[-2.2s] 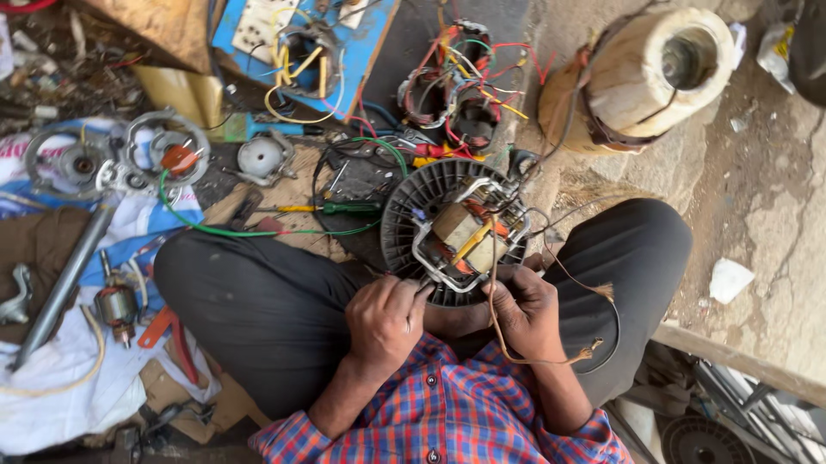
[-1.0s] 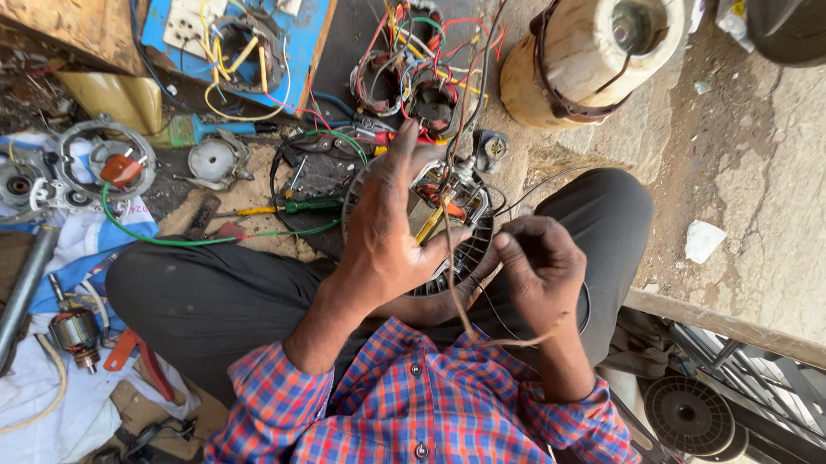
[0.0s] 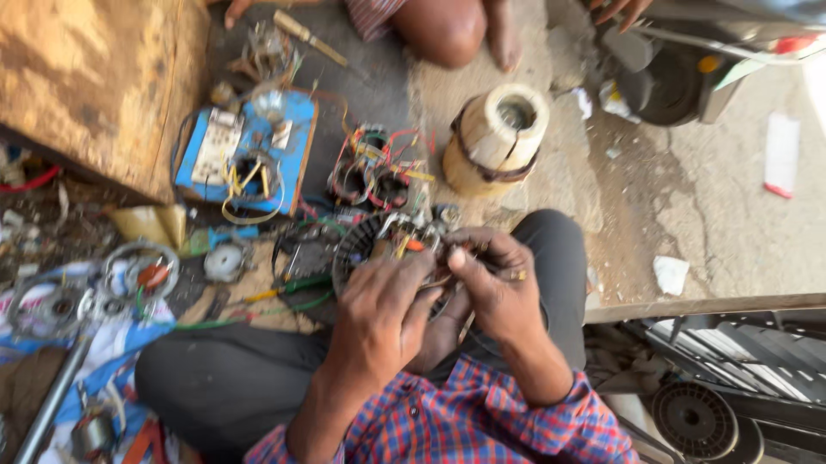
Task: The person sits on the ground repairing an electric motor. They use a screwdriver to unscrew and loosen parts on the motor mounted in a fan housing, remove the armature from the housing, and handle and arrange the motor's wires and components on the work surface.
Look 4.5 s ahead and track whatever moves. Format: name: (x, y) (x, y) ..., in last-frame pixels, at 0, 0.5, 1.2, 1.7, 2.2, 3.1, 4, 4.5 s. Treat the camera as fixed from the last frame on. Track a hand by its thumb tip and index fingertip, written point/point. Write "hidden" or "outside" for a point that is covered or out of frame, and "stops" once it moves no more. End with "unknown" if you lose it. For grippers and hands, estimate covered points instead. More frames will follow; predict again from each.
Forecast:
left hand: (427, 287)/(424, 257) (421, 292)/(411, 276) (425, 288)/(421, 276) (448, 282)/(437, 263) (410, 326)/(387, 269) (395, 312)/(396, 291) (283, 253)/(288, 252) (285, 253)/(288, 252)
right hand: (454, 252)/(451, 237) (482, 248)/(475, 235) (445, 291)/(449, 276) (493, 263)/(456, 222) (496, 318)/(478, 227) (490, 309)/(493, 283) (443, 290)/(447, 285) (440, 293)/(443, 289)

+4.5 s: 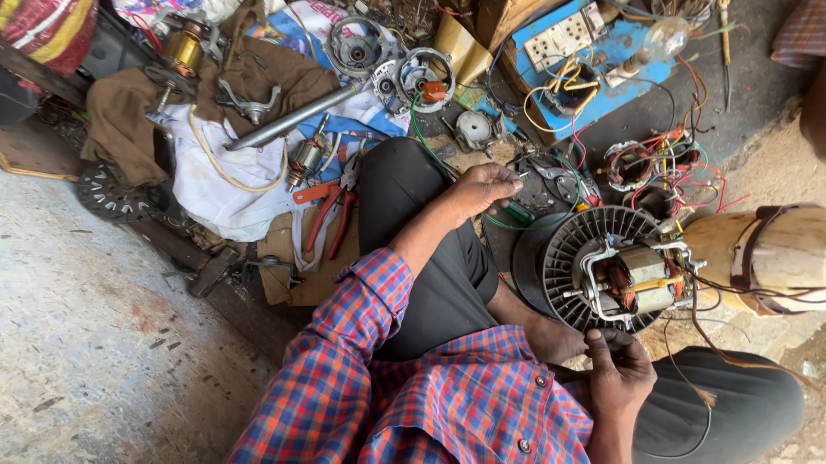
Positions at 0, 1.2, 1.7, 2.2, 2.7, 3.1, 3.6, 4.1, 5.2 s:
small steel armature with copper end: (307, 156) (314, 151) (547, 306) (539, 348) (529, 350) (524, 353) (514, 344) (495, 224) (484, 229)
left hand: (529, 181)/(523, 181) (328, 165)/(312, 139) (530, 324)/(542, 273) (519, 377)/(545, 324) (495, 369)/(520, 320) (503, 373)/(526, 335) (502, 342)/(519, 325) (488, 229)/(501, 210) (444, 195)/(450, 187)
right hand: (595, 333)/(600, 333) (597, 358)/(604, 353) (580, 366)/(589, 341) (570, 384)/(582, 357) (574, 386)/(578, 364) (570, 384)/(574, 363) (588, 379)/(599, 356) (639, 338)/(675, 318) (664, 330)/(709, 325)

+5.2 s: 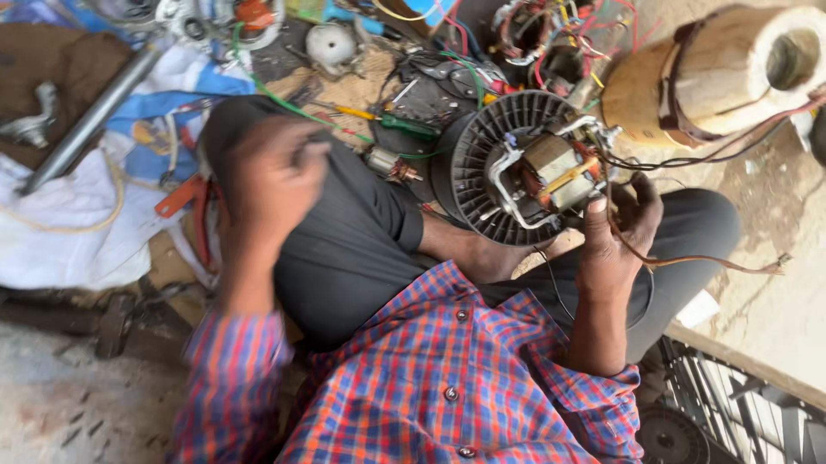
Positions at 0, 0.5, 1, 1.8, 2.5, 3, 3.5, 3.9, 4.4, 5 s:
green-handled screwdriver with yellow shaft: (378, 117) (371, 109) (311, 166) (387, 205) (404, 193) (402, 187) (417, 180) (413, 176) (416, 175) (420, 192)
left hand: (312, 145)/(313, 133) (434, 112)/(435, 101) (259, 184)/(229, 151) (337, 206)/(324, 188) (359, 197)/(344, 180) (368, 189)/(352, 173) (376, 175)/(368, 164) (392, 171)/(380, 161) (394, 179)/(387, 166) (416, 206)/(406, 179)
right hand: (595, 204)/(640, 179) (583, 235)/(608, 150) (587, 214)/(599, 107) (547, 213)/(593, 119) (559, 217)/(582, 134) (567, 217)/(587, 132) (564, 220)/(583, 136) (566, 218)/(586, 140) (569, 217)/(589, 139) (573, 220)/(588, 142)

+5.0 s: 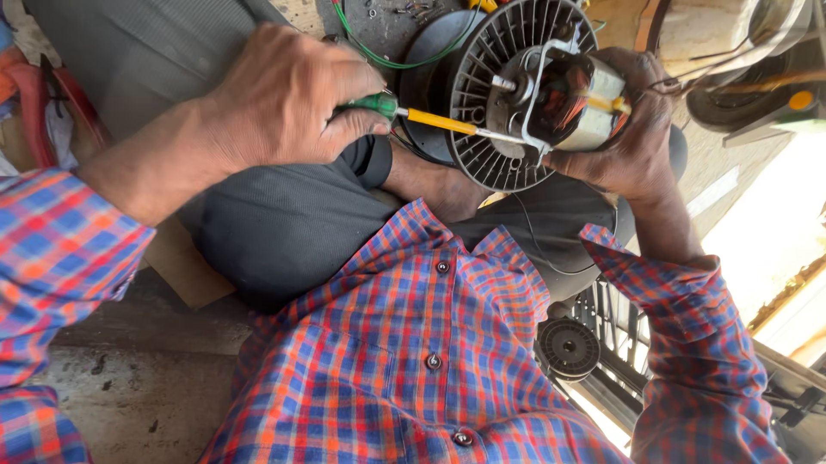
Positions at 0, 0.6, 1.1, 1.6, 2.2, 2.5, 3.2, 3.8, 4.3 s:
green-handled screwdriver with yellow shaft: (400, 111) (417, 98) (410, 91) (383, 103) (401, 86) (394, 98) (389, 86) (381, 103) (385, 110)
left hand: (395, 129)/(381, 90) (410, 119)/(389, 67) (391, 115)/(380, 58) (375, 107)/(354, 87) (387, 107)/(376, 61) (385, 113)/(366, 70) (379, 100)/(360, 67) (376, 104)/(349, 83) (372, 127)/(364, 82)
right hand: (552, 158)/(595, 69) (549, 163)/(597, 59) (560, 164)/(610, 61) (564, 158)/(619, 53) (569, 157)/(617, 43) (558, 163)/(613, 47) (553, 163)/(613, 49) (560, 158)/(611, 50) (559, 156)/(614, 51)

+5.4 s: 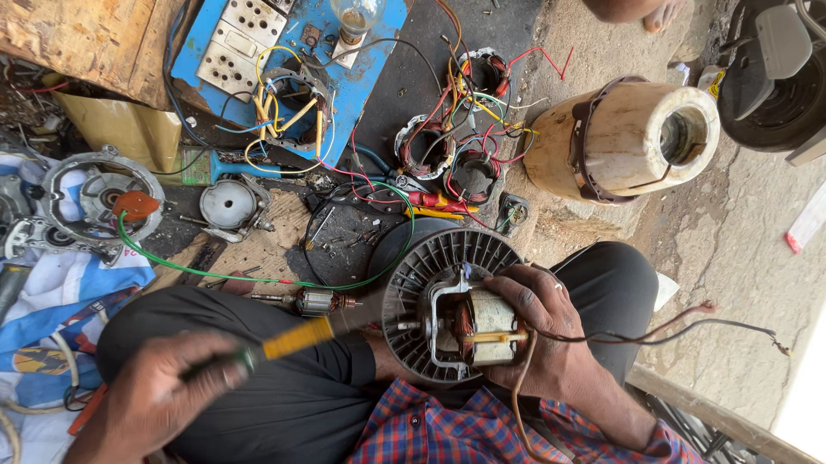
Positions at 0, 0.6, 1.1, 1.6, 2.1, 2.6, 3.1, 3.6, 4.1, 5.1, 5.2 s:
electric motor with metal bracket and wires: (480, 329) (483, 334) (483, 335) (483, 326) (489, 321) (504, 314) (502, 312) (501, 312) (497, 313) (501, 309) (501, 307)
green-handled screwdriver with yellow shaft: (259, 352) (394, 215) (349, 243) (301, 434) (338, 407) (345, 403) (346, 396) (342, 391) (330, 383) (325, 359) (327, 361)
left hand: (248, 364)/(250, 348) (391, 232)/(373, 213) (342, 262)/(334, 249) (292, 456)/(275, 426) (326, 427)/(314, 400) (333, 420)/(317, 395) (339, 413)/(320, 383) (334, 404)/(305, 379) (284, 385)/(253, 363) (280, 361)/(249, 345) (282, 363)/(249, 344)
right hand: (483, 359)/(492, 278) (488, 361)/(499, 285) (478, 369)/(496, 286) (486, 368)/(498, 286) (487, 361)/(495, 285) (503, 376)/(503, 281) (507, 373)/(503, 277) (504, 369)/(503, 280) (494, 372)/(501, 274) stops

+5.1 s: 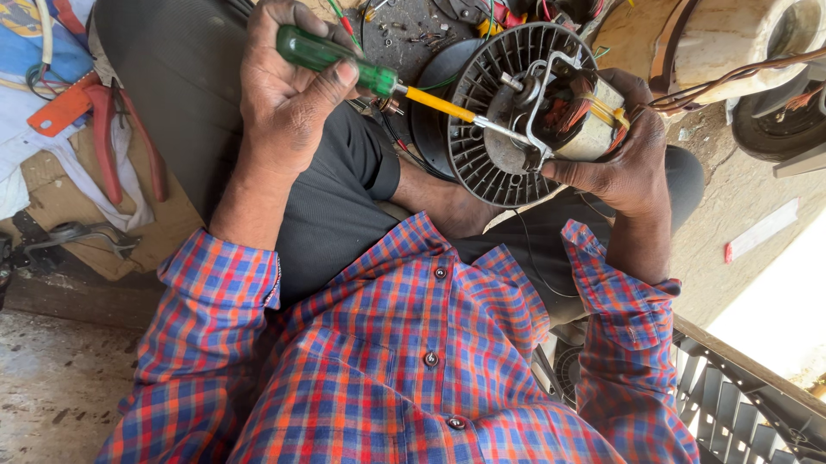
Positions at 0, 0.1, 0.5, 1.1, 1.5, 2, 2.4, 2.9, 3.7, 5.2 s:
green-handled screwdriver with yellow shaft: (399, 88) (401, 89) (401, 88) (403, 89) (402, 90) (403, 86) (391, 80) (385, 78) (401, 87) (403, 88)
left hand: (352, 67)/(321, 34) (355, 68)/(323, 32) (353, 69)/(323, 34) (360, 68)/(329, 20) (356, 71)/(327, 21) (356, 70)/(322, 25) (346, 63)/(320, 3) (340, 61)/(314, 8) (356, 69)/(326, 28) (355, 61)/(333, 6)
right hand: (546, 172)/(591, 83) (545, 173)/(589, 84) (544, 176)/(589, 86) (545, 175)/(586, 86) (545, 175)/(586, 87) (545, 172)/(593, 75) (539, 167)/(589, 69) (540, 163)/(591, 66) (542, 170)/(587, 75) (544, 172)/(592, 77)

